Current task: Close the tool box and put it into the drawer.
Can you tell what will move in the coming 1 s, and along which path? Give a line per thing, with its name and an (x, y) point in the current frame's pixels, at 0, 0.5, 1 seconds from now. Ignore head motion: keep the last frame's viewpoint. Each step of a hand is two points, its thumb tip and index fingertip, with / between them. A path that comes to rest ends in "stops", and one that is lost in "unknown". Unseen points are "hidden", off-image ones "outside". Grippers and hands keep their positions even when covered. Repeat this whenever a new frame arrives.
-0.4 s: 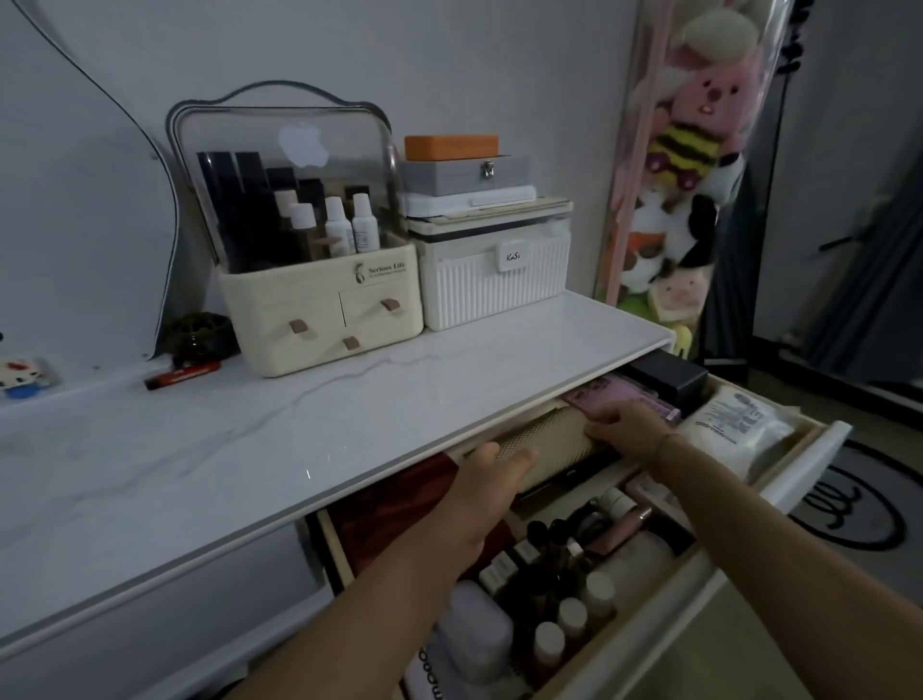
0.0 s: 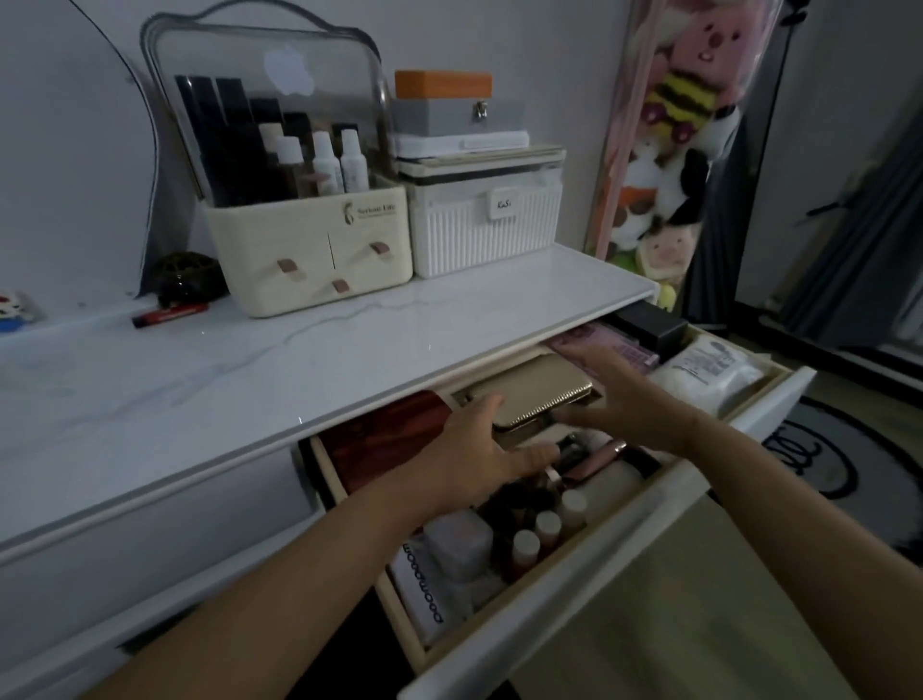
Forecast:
white wooden drawer: (630, 528) (592, 534) (494, 436)
left hand: (557, 443)/(506, 381) (553, 581)/(524, 432) (414, 449)/(384, 362)
right hand: (551, 415)/(555, 348) (591, 532)/(569, 405) (482, 411)/(494, 331)

